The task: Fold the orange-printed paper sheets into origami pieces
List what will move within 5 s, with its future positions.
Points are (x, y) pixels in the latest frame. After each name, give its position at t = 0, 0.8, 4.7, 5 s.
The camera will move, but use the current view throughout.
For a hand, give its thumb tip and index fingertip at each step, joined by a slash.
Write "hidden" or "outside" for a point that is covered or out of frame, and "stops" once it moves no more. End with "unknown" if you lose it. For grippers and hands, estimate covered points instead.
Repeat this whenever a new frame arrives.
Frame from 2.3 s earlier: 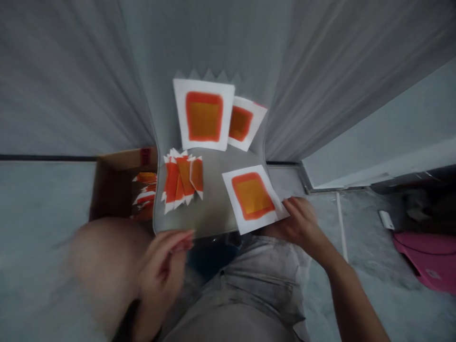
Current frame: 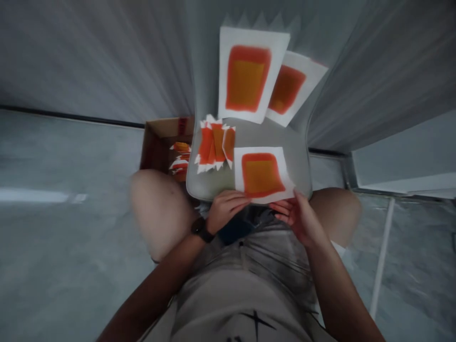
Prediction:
single orange-printed paper sheet: (262, 175) (299, 166) (256, 191) (253, 190)
left hand: (247, 204)/(253, 201) (256, 177)/(248, 161) unknown
right hand: (288, 186)/(279, 196) (319, 201)/(319, 191) unknown

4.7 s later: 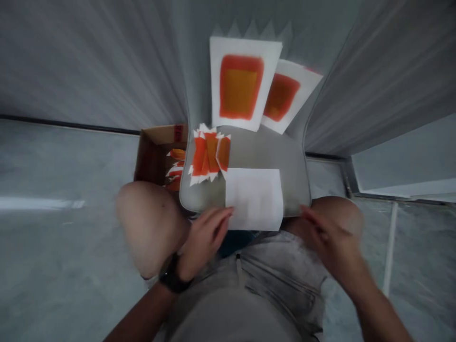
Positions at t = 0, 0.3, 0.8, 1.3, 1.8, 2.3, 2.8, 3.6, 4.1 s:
single orange-printed paper sheet: (254, 199) (251, 197) (248, 196) (259, 195) (263, 184) (260, 184) stops

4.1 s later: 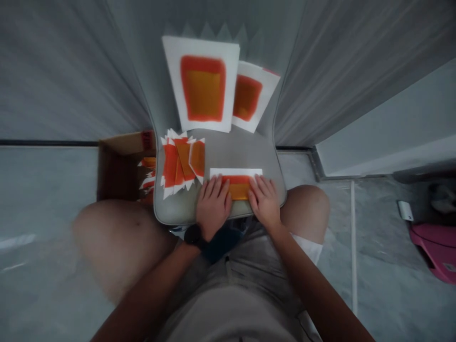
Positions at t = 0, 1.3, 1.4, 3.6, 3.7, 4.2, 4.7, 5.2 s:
left hand: (229, 195)/(230, 179) (226, 198)/(228, 178) (234, 205)/(240, 186) unknown
right hand: (250, 191)/(249, 178) (251, 205)/(260, 185) (250, 204)/(260, 185) (200, 279)/(207, 231) (207, 274)/(211, 227) (213, 266)/(209, 236) (240, 220)/(233, 205) (249, 200)/(244, 192)

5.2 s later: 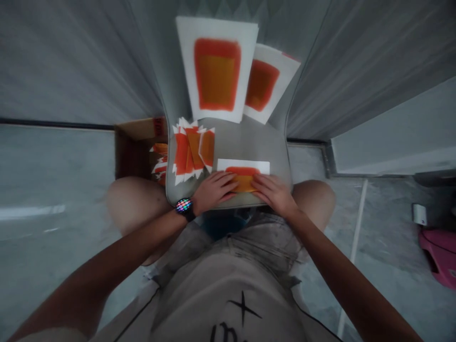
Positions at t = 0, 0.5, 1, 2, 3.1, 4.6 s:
single orange-printed paper sheet: (244, 177) (244, 170) stops
left hand: (234, 193)/(240, 184) (235, 177)/(244, 170) (241, 179)/(244, 166) stops
right hand: (254, 192)/(249, 184) (255, 166)/(254, 170) (253, 167)/(251, 158) (203, 202)/(196, 200) (249, 174)/(252, 160) (252, 173)/(253, 159)

